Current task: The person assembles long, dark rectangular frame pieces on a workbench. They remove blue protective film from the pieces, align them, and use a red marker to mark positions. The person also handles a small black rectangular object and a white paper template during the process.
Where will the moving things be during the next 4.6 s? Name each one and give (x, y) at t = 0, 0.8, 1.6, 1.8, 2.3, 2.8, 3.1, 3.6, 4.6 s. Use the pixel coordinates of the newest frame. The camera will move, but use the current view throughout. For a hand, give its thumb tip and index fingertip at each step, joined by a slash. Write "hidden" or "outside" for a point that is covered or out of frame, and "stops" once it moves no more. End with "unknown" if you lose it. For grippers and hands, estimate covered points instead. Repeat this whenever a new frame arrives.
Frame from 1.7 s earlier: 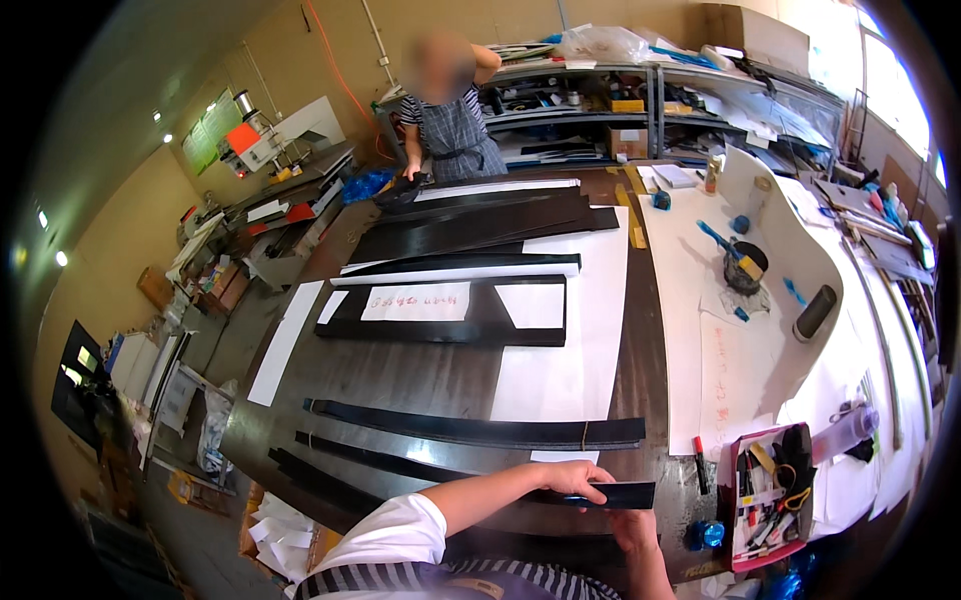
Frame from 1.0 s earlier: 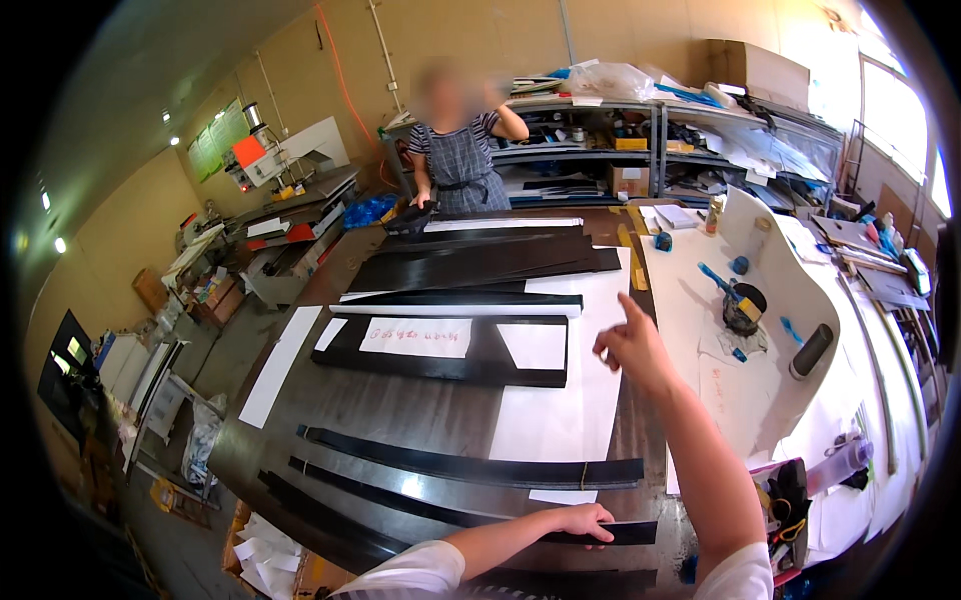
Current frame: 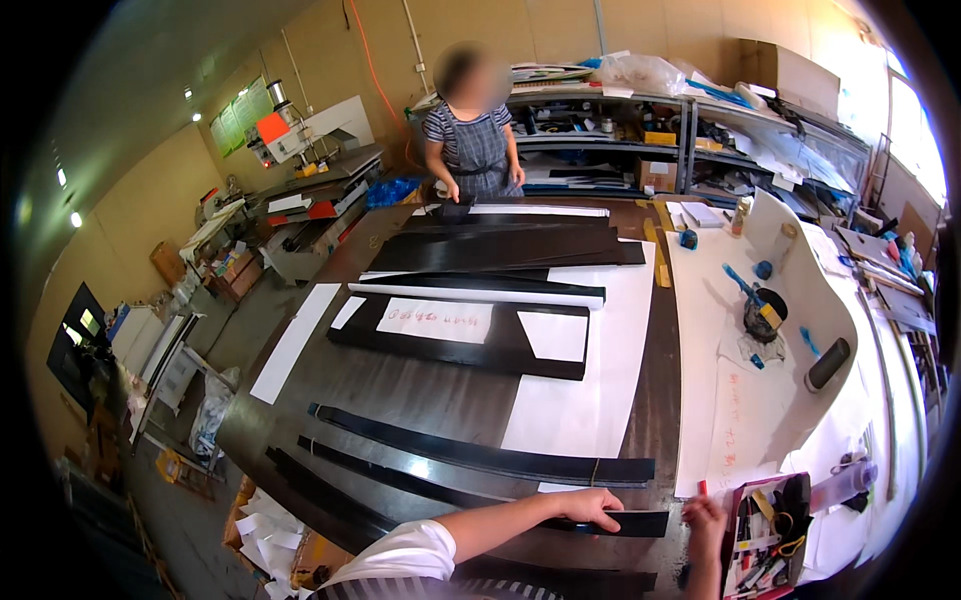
bundle of black strips with pale edges: (458, 499) (450, 504) (506, 502) (553, 503) (534, 508) (522, 523) (512, 517) (507, 507) (281, 462)
yellow rubber band: hidden hidden (627, 513) (624, 522) (700, 511) (650, 552) (646, 513) stops
left hand: (616, 531)/(621, 529) (617, 533)/(619, 530) (623, 502)/(625, 502) (621, 498)/(632, 493) (636, 521)/(646, 506) (629, 557)/(630, 544) (625, 531)/(634, 508) (561, 528)/(581, 502) (208, 551)/(231, 566)
right hand: (695, 502)/(693, 497) (644, 531)/(638, 525) (636, 552)/(632, 537) (639, 574)/(629, 561) (705, 522)/(691, 496) (665, 534)/(664, 528) (684, 534)/(690, 518) (617, 526)/(642, 511) (475, 564)/(474, 555)

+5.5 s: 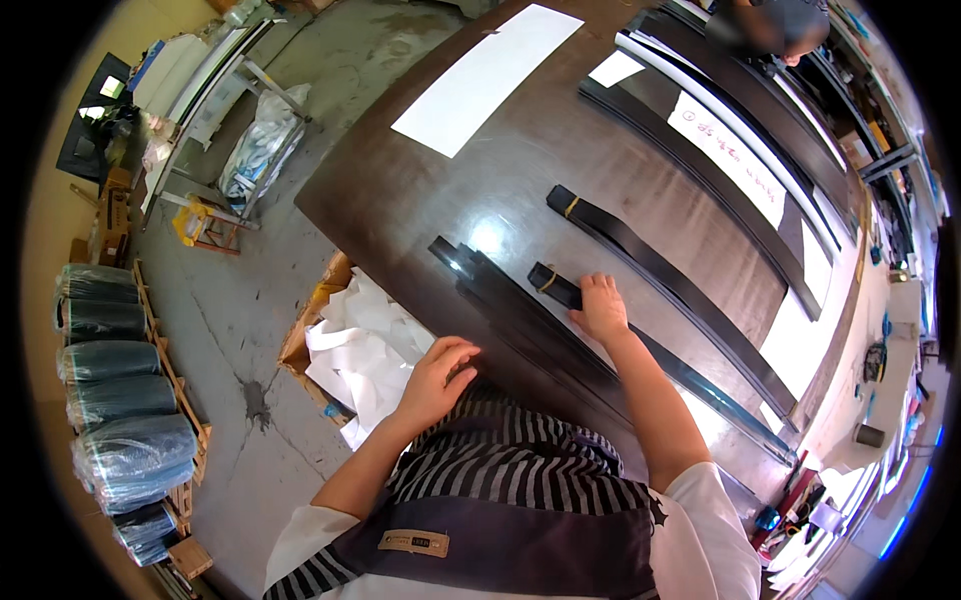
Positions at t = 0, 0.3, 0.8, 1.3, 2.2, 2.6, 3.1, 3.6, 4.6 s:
bundle of black strips with pale edges: (679, 371) (689, 365) (672, 324) (681, 327) (720, 375) (705, 369) (689, 364) (692, 353) (692, 353)
yellow rubber band: (547, 280) (547, 280) (594, 254) (594, 267) (590, 304) (586, 289) (584, 256) stops
left hand: (472, 374)/(480, 351) (513, 318)/(511, 287) (595, 261)/(599, 249) (589, 294)/(583, 286) (517, 304)/(563, 297) (565, 287)/(570, 256) (547, 268)/(559, 257) (548, 277)/(569, 246) unknown
right hand: (573, 315)/(582, 286) (589, 311)/(598, 284) (610, 277)/(606, 254) (604, 274)/(593, 254) (633, 281)/(621, 270) (589, 299)/(583, 277) (582, 294)/(594, 270) (634, 402)/(639, 384) (716, 521)/(728, 506)

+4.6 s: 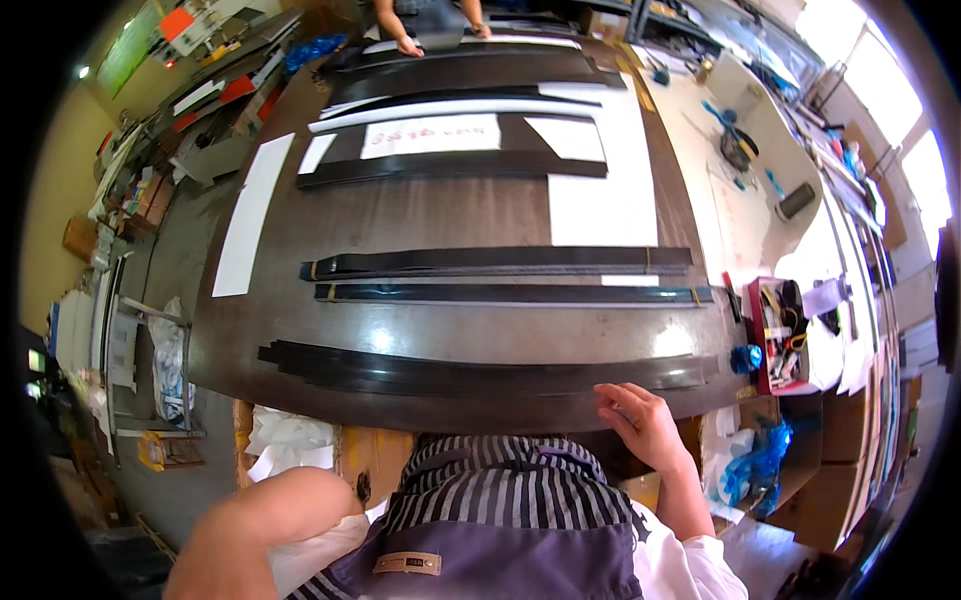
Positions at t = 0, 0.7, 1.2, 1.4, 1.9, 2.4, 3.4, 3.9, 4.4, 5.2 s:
bundle of black strips with pale edges: (510, 294) (510, 294) (533, 314) (531, 323) (518, 239) (511, 233) stops
bundle of glossy blue-black strips: (499, 261) (499, 261) (499, 261) (499, 261) (499, 261) (510, 296) (505, 345) (494, 340) (491, 338) (486, 328)
yellow rubber band: (647, 259) (647, 259) (647, 259) (647, 259) (647, 259) (647, 259) (650, 298) (650, 316) (648, 324) (707, 310)
right hand: (606, 412)/(600, 389) (608, 404)/(603, 389) (680, 308)/(672, 285) (681, 314)/(673, 297) (661, 262)/(647, 235) (661, 279)/(652, 263) (673, 342)/(660, 315) (640, 329)/(649, 329) (653, 328)/(655, 333) (704, 314)/(707, 297)

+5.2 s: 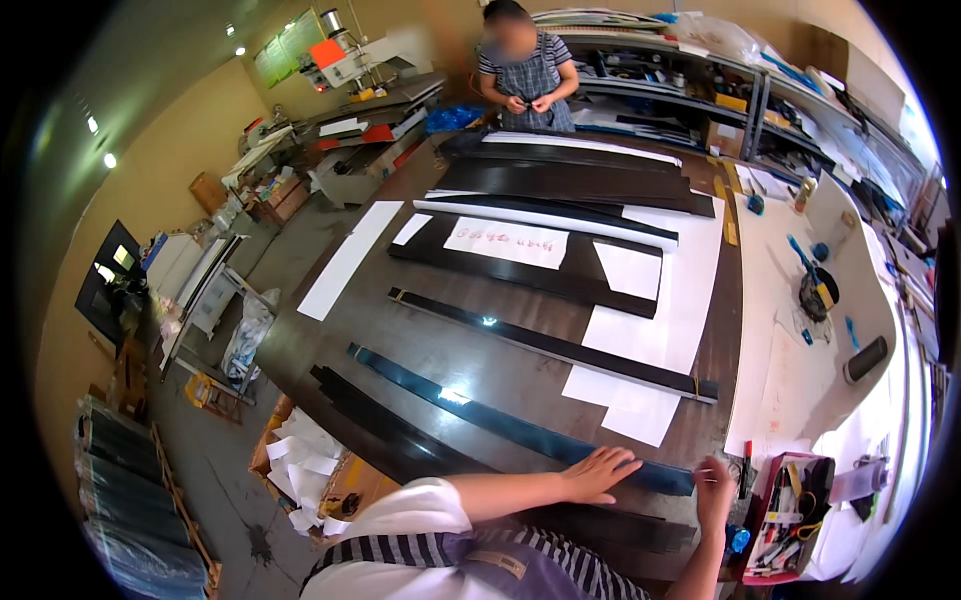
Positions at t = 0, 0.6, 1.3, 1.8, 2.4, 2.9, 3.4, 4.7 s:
bundle of glossy blue-black strips: (503, 426) (518, 427) (518, 427) (518, 427) (518, 427) (508, 441) (513, 443) (519, 446)
single glossy blue-black strip: hidden hidden hidden hidden hidden (536, 446) (532, 402) (532, 402)
yellow rubber band: (706, 474) (732, 471) stops
left hand: (608, 497)/(636, 460) (526, 511)/(543, 508) (504, 488)/(526, 479) outside (652, 566)/(653, 566) (631, 470)/(633, 457) (636, 465)/(651, 448) (635, 483)/(650, 471)
right hand: (695, 479)/(706, 462) (357, 544)/(336, 502) (559, 587)/(570, 580) (583, 581)/(595, 566) (663, 528)/(669, 516) (673, 497)/(684, 484) (670, 495)/(683, 486) (669, 488)/(681, 487)

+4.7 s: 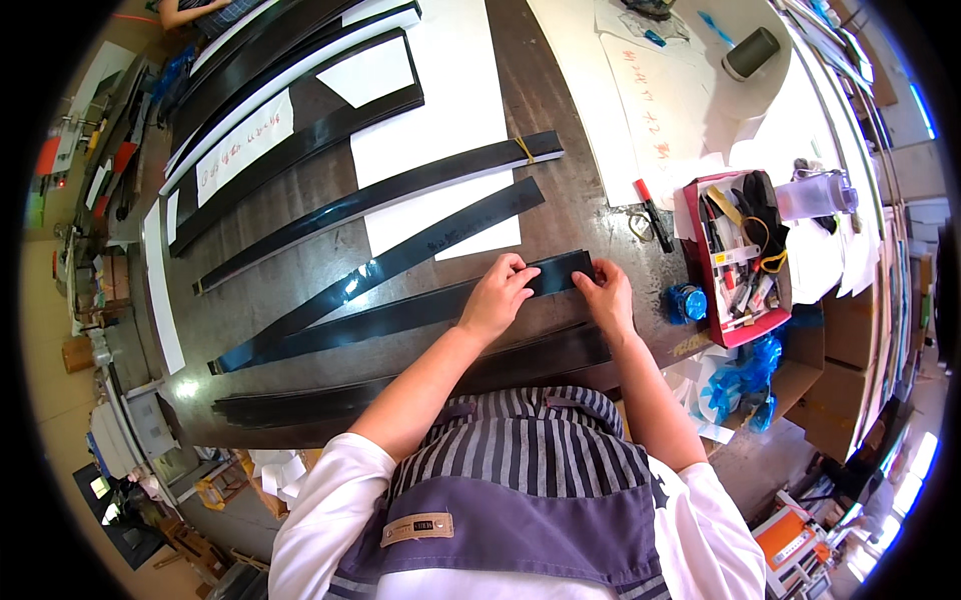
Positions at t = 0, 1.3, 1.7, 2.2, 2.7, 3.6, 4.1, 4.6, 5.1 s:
right hand: (575, 276)/(589, 265) (568, 272)/(573, 269) (567, 272)/(573, 267) (565, 273)/(572, 267) (566, 276)/(571, 270) (571, 270)/(573, 267) (572, 270)/(577, 268) (566, 272)/(570, 270) (560, 275)/(570, 272)

